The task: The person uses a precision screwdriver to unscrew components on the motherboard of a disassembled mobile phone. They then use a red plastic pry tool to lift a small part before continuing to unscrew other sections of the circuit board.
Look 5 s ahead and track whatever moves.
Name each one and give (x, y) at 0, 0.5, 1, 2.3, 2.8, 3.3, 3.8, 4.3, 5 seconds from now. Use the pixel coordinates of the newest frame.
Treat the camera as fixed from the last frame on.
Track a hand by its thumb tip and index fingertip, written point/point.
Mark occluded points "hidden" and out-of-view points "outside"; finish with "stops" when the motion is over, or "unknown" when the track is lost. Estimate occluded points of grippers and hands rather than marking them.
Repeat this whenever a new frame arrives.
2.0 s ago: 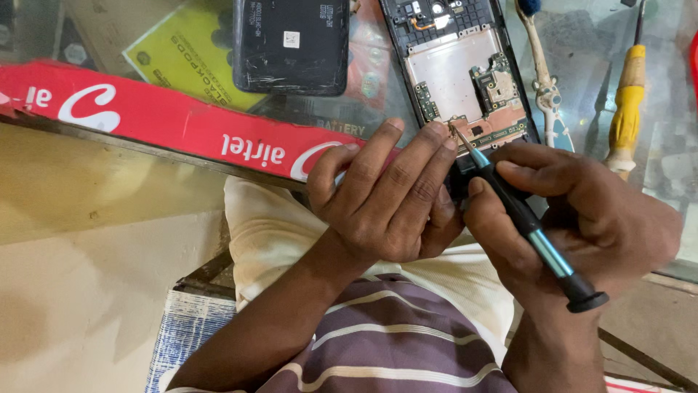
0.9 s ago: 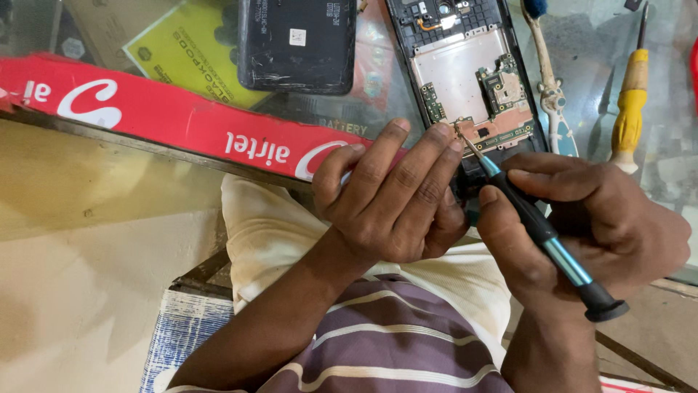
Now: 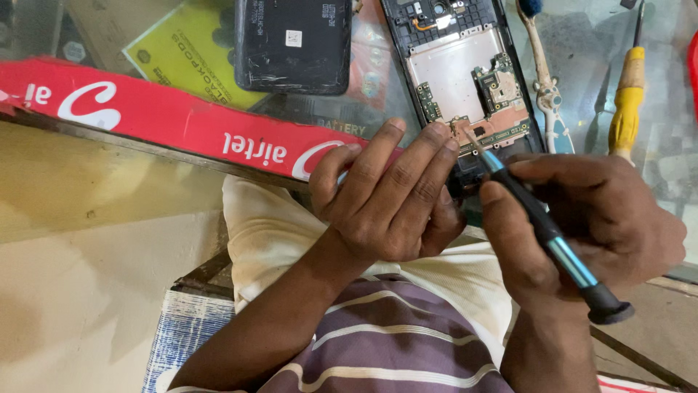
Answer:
black and teal precision screwdriver: (544, 228) (539, 230) (525, 225) (533, 224) (529, 224) (528, 224) (529, 224) (527, 225) (534, 220)
right hand: (500, 177)/(536, 173) (500, 188)/(530, 173) (487, 189)/(520, 178) (500, 180)/(525, 188) (495, 183)/(519, 188) (498, 185)/(523, 187) (494, 176)/(521, 189) (497, 177)/(525, 193) (499, 171)/(530, 196)

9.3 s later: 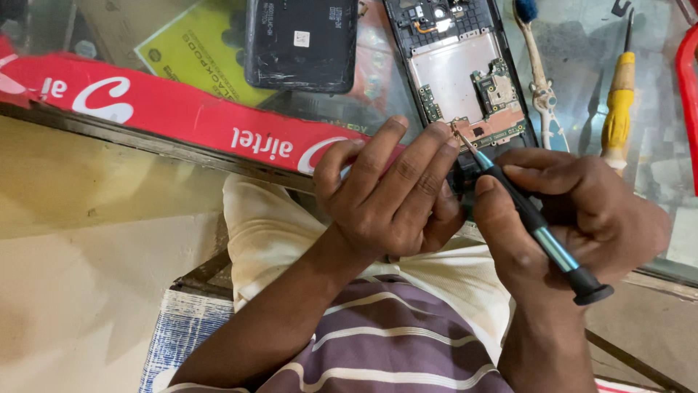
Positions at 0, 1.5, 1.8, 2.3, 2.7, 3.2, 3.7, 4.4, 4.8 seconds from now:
black and teal precision screwdriver: (530, 217) (528, 204) (535, 213) (532, 214) (526, 212) (526, 214) (504, 204) (526, 215) (523, 215)
right hand: (495, 179)/(524, 194) (497, 165)/(522, 173) (499, 166)/(522, 180) (494, 171)/(522, 185) (490, 165)/(517, 178) (493, 173)/(519, 183) (476, 169)/(508, 166) (487, 165)/(521, 183) (485, 163)/(514, 180)

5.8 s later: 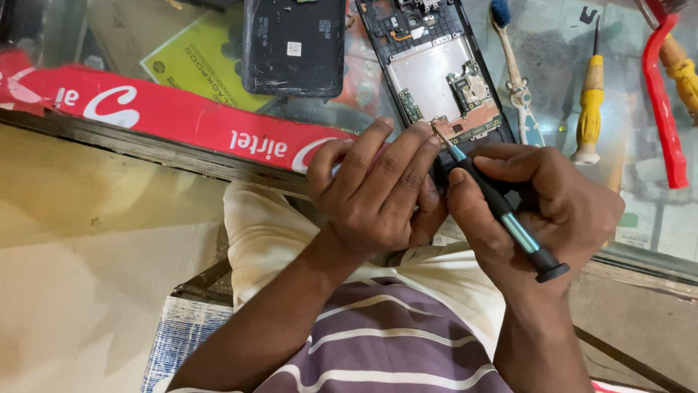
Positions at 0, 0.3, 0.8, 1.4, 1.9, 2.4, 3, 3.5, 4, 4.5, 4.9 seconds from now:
black and teal precision screwdriver: (498, 205) (492, 203) (506, 216) (503, 208) (503, 214) (503, 208) (365, 235) (498, 264) (518, 201) (505, 207) (502, 211)
right hand: (468, 163)/(496, 168) (459, 161)/(488, 163) (462, 165)/(497, 180) (469, 166)/(497, 174) (465, 164)/(497, 171) (457, 167)/(488, 169) (469, 370)/(330, 249) (572, 302)/(443, 200) (483, 167)/(503, 152) (471, 169)/(497, 167) (476, 163)/(498, 166)

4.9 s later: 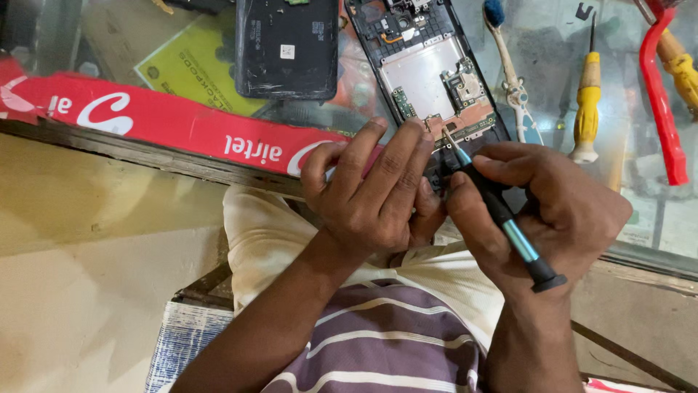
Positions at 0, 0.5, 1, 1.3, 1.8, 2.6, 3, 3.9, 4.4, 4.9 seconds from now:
black and teal precision screwdriver: (501, 211) (511, 205) (500, 209) (500, 202) (523, 201) (510, 201) (496, 200) (645, 145) stops
red plastic brush: (651, 72) (651, 72) (651, 72) (651, 72) (651, 72) (651, 72) (651, 72) (651, 72) (653, 50) outside
right hand: (473, 164)/(495, 166) (473, 168)/(493, 164) (469, 162)/(492, 160) (469, 158)/(492, 156) (479, 162)/(505, 147) (474, 164)/(494, 169) (472, 166)/(494, 161) (692, 113)/(694, 104) (671, 113)/(673, 103) outside

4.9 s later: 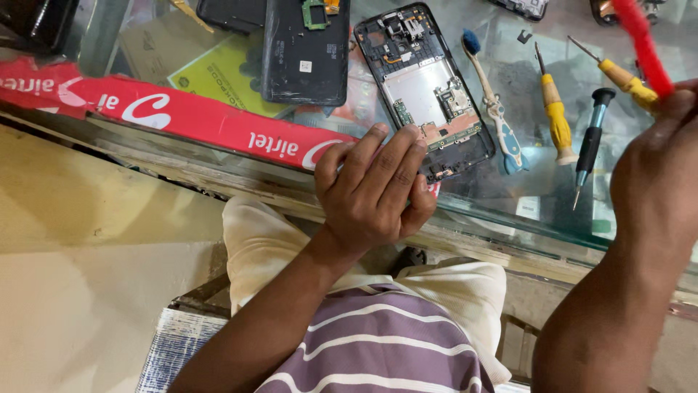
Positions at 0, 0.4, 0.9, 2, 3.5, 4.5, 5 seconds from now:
red plastic brush: (652, 68) (500, 164) (456, 148) (484, 155) (642, 279) (551, 356) outside
left hand: (420, 175)/(418, 141) (419, 174)/(417, 139) (415, 173)/(413, 139) (418, 173)/(417, 137) (410, 183)/(413, 140) (227, 304)/(211, 285) (214, 311)/(202, 287)
right hand: (679, 122)/(664, 123) (537, 215)/(524, 173) (510, 215)/(486, 172) (511, 212)/(492, 176) (633, 303)/(609, 298) (473, 276)/(473, 277) (440, 255)/(443, 253)

